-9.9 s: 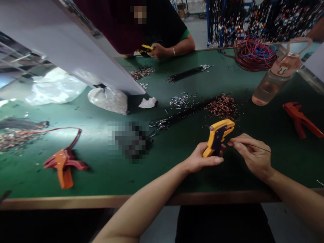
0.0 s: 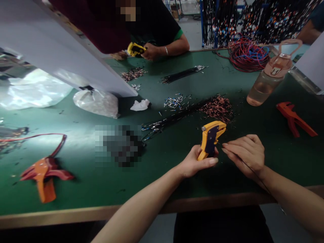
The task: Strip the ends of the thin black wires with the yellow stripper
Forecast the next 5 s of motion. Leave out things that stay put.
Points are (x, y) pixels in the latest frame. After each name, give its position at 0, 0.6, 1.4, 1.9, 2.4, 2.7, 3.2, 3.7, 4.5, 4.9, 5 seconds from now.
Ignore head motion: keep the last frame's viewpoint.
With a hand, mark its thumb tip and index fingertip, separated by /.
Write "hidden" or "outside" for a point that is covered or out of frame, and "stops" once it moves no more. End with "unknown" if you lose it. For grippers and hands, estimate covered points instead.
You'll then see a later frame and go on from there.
yellow and navy wire stripper: (211, 140) (207, 137) (214, 144) (215, 145) (214, 142) (200, 134) (203, 135) (205, 136) (210, 141) stops
thin black wire: (252, 171) (247, 134) (240, 132) (240, 133) (240, 132) (246, 132) (255, 160) (252, 157) (248, 169) (247, 172) (248, 172)
left hand: (219, 162)/(217, 156) (209, 160)/(217, 151) (212, 170)/(221, 159) (216, 169)/(219, 164) (220, 162)/(212, 165) (208, 158)/(213, 149) (207, 158)/(217, 145) (208, 161)/(217, 148) (215, 164)/(219, 160) (220, 165)/(216, 164) (221, 164)/(214, 166)
right hand: (225, 149)/(220, 149) (238, 131)/(233, 136) (236, 129)/(231, 135) (234, 131)/(230, 136) (234, 129)/(232, 135) (234, 130)/(233, 134) (223, 146)/(219, 148) (223, 146)/(219, 146) (226, 150)/(220, 150) stops

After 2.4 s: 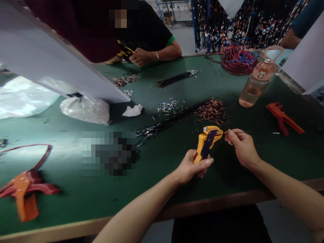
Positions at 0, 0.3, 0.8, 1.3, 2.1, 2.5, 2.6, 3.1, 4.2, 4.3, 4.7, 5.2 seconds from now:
yellow and navy wire stripper: (208, 144) (194, 137) (196, 138) (198, 139) (204, 143) (204, 144) (205, 144) (188, 134) (190, 127) (195, 125) (199, 130) (202, 140)
thin black wire: (232, 133) (238, 133) (247, 159) (244, 157) (240, 168) (240, 171) (240, 171) (238, 142) hidden hidden hidden hidden
left hand: (214, 163)/(207, 168) (201, 160)/(207, 151) (201, 161)/(211, 147) (202, 163)/(211, 150) (209, 166)/(213, 162) (213, 166)/(211, 166) (214, 165)/(209, 168) (200, 152)/(204, 141) (205, 141)/(196, 131) (205, 145)/(200, 130) (194, 150)/(206, 136) (203, 167)/(215, 144)
right hand: (226, 131)/(225, 137) (227, 131)/(226, 135) (217, 148)/(213, 150) (217, 148)/(213, 147) (220, 152)/(214, 151) (220, 154)/(213, 153) (220, 154)/(213, 153) (221, 143)/(218, 149) (196, 160)/(196, 137) (201, 155)/(201, 138) (197, 156)/(191, 155) (209, 164)/(190, 160)

